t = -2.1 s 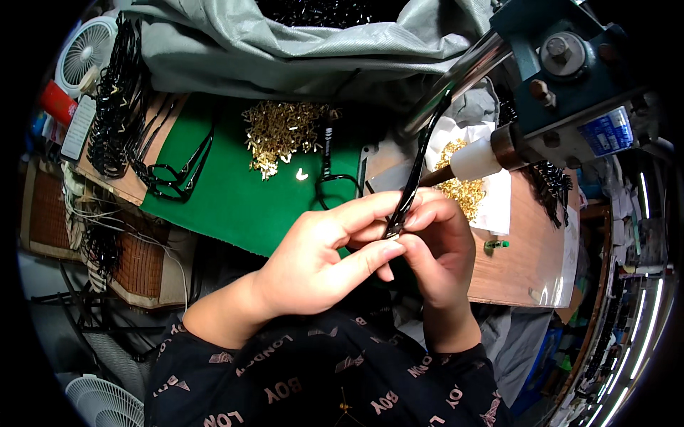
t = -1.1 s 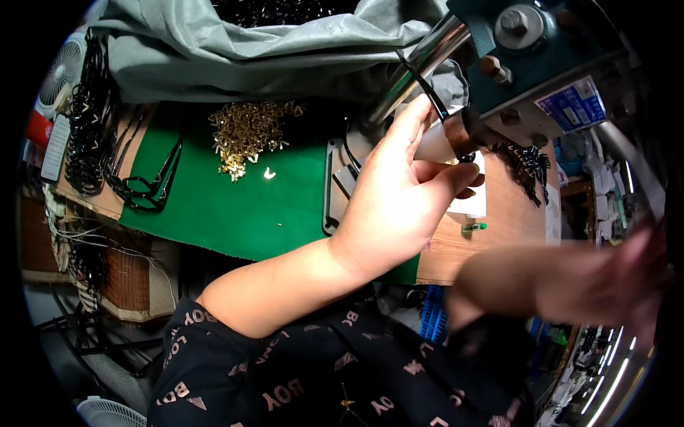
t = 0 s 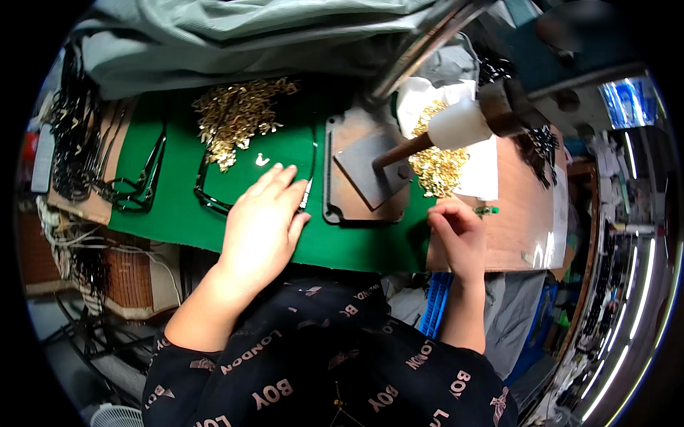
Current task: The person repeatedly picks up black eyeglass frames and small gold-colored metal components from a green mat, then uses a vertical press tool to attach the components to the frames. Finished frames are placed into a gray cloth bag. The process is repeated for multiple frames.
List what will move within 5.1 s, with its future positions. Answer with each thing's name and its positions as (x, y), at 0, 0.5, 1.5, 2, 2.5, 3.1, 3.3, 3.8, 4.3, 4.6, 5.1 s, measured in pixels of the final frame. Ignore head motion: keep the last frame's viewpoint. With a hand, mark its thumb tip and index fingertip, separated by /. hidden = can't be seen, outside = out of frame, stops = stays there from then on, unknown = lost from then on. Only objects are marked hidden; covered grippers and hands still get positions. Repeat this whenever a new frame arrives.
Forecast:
black eyeglass frame: (227, 205) (295, 217) (356, 220) (438, 135) (279, 198) (152, 162) (155, 163) (163, 166) stops
black eyeglass frame: hidden hidden hidden hidden hidden hidden hidden hidden (124, 78) (81, 265) (220, 195)
small gold V-shaped component: (262, 160) (262, 160) (262, 160) (262, 160) (262, 160) (262, 160) (262, 160) (262, 160) (273, 164) (282, 167) (302, 173)
left hand: (302, 216)/(300, 180) (330, 247)/(332, 190) (381, 272)/(403, 192) (478, 162)/(461, 75) (373, 203)/(325, 112) (165, 152)/(149, 129) outside outside unknown
right hand: (426, 218)/(428, 215) (346, 231)/(342, 222) (385, 244)/(393, 243) unknown

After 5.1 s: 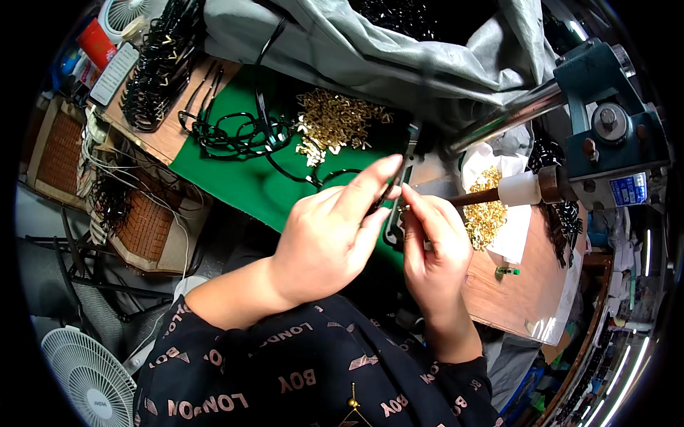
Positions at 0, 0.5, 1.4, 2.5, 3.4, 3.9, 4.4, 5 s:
black eyeglass frame: (331, 178) (358, 194) (435, 215) (474, 183) (309, 204) (348, 210) (369, 230) (395, 239)
small gold metal component: hidden hidden hidden hidden hidden (451, 260) (440, 268) (425, 272)
left hand: (374, 210)/(384, 152) (394, 223)/(404, 176) (442, 226)/(460, 193) (468, 188)/(470, 122) (380, 231)/(387, 199) (387, 247)/(409, 216) (397, 270)/(427, 215) (420, 286)/(463, 220)
right hand: (407, 216)/(405, 186) (412, 229)/(413, 198) (434, 257)/(435, 234) (609, 256)/(609, 239) (480, 245)/(484, 245) (448, 267)/(455, 263) (441, 271)/(447, 266) (431, 268)/(435, 268)

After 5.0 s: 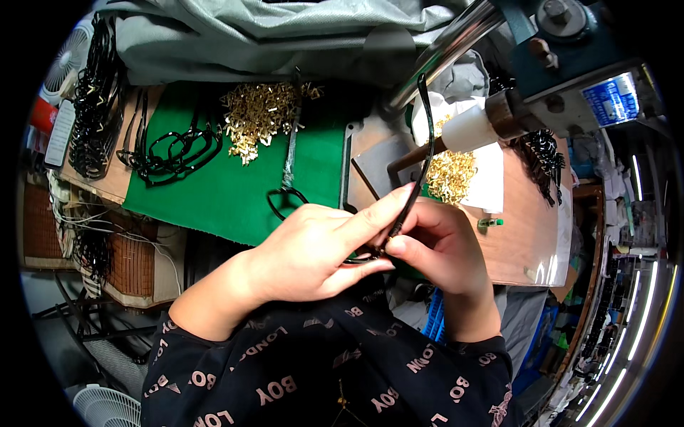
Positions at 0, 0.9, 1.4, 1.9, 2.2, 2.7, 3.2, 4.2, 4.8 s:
black eyeglass frame: (337, 222) (426, 166) (174, 147) hidden hidden hidden hidden hidden hidden
black eyeglass frame: hidden hidden hidden hidden hidden outside outside (60, 244) (159, 248)
small gold metal component: hidden hidden hidden hidden hidden hidden hidden (305, 199) (314, 210)
left hand: (381, 266)/(408, 183) (448, 196)/(424, 98) (214, 157)/(186, 130) outside outside outside unknown

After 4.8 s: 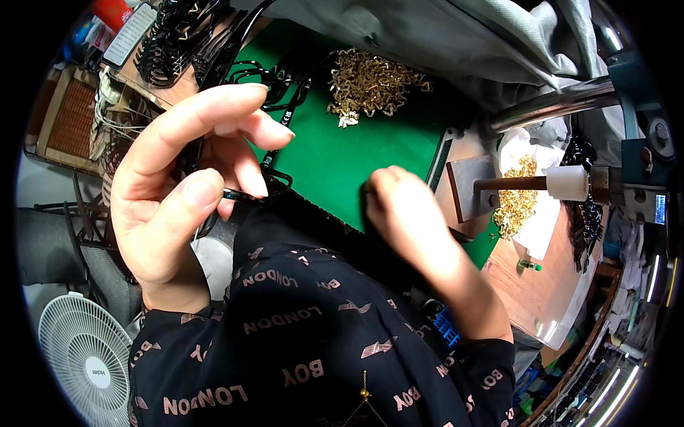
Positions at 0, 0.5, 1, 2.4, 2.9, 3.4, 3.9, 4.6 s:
black eyeglass frame: (244, 176) (361, 165) (423, 201) (562, 180) (389, 196) (377, 176) (398, 197) (426, 204)
small gold metal component: (403, 197) (421, 217) (458, 238) hidden hidden hidden hidden hidden
small gold metal component: hidden hidden hidden hidden hidden (487, 235) (476, 243) (456, 235)
left hand: (209, 184)/(235, 79) (392, 225)/(437, 157) (442, 242)/(471, 181) (571, 216)/(580, 147) (370, 101)/(403, 100) (426, 195)/(440, 132) (429, 237)/(458, 193) (457, 227)/(475, 178)
right hand: (377, 199)/(379, 190) (426, 219)/(443, 207) (459, 239)/(468, 231) unknown

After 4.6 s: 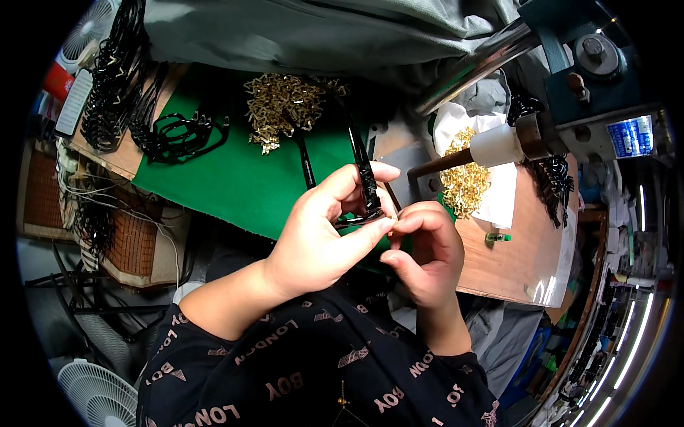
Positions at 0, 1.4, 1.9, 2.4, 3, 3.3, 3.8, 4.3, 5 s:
black eyeglass frame: (344, 211) (481, 149) (210, 201) (192, 139) hidden hidden hidden hidden hidden
small stack of black eyeglass frames: (180, 137) (180, 137) (180, 137) (176, 141) (77, 217) (52, 120) hidden hidden hidden
large bundle of black eyeglass frames: (115, 88) (115, 88) (115, 88) (115, 88) (115, 88) (115, 88) (111, 86) (116, 77) (96, 149)
left hand: (387, 225)/(393, 171) (511, 188)/(496, 134) (244, 213)/(218, 149) (185, 152)/(188, 105) (99, 207)/(77, 180) unknown

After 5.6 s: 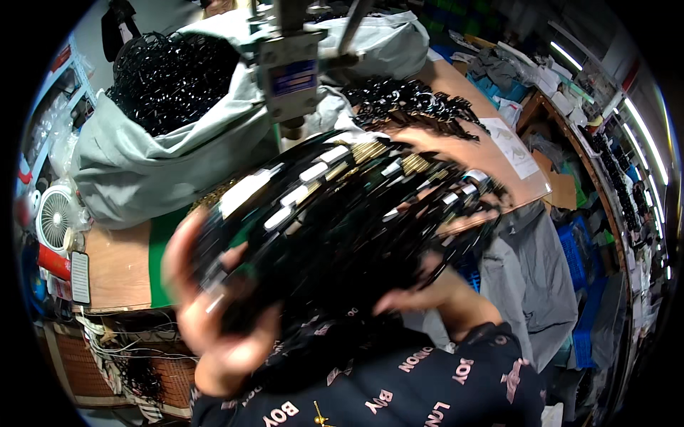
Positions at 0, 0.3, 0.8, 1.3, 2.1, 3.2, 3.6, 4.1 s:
black eyeglass frame: hidden hidden hidden hidden hidden (186, 183) (175, 169) (148, 298)
large bundle of black eyeglass frames: (337, 230) (457, 140) (427, 155) (421, 138) (415, 146) stops
left hand: (272, 301)/(244, 263) (429, 122)/(419, 116) (404, 138)/(382, 143) (409, 155)/(392, 144) (183, 139)/(173, 150) (122, 189)/(144, 211) (129, 190)/(146, 177) (126, 310)/(131, 299)
right hand: (371, 311)/(364, 242) (471, 121)/(451, 138) (451, 150)/(453, 152) (441, 139)/(453, 137) (349, 225)/(339, 213) (180, 132)/(172, 147) (178, 171)/(174, 153) (230, 218)/(237, 196)

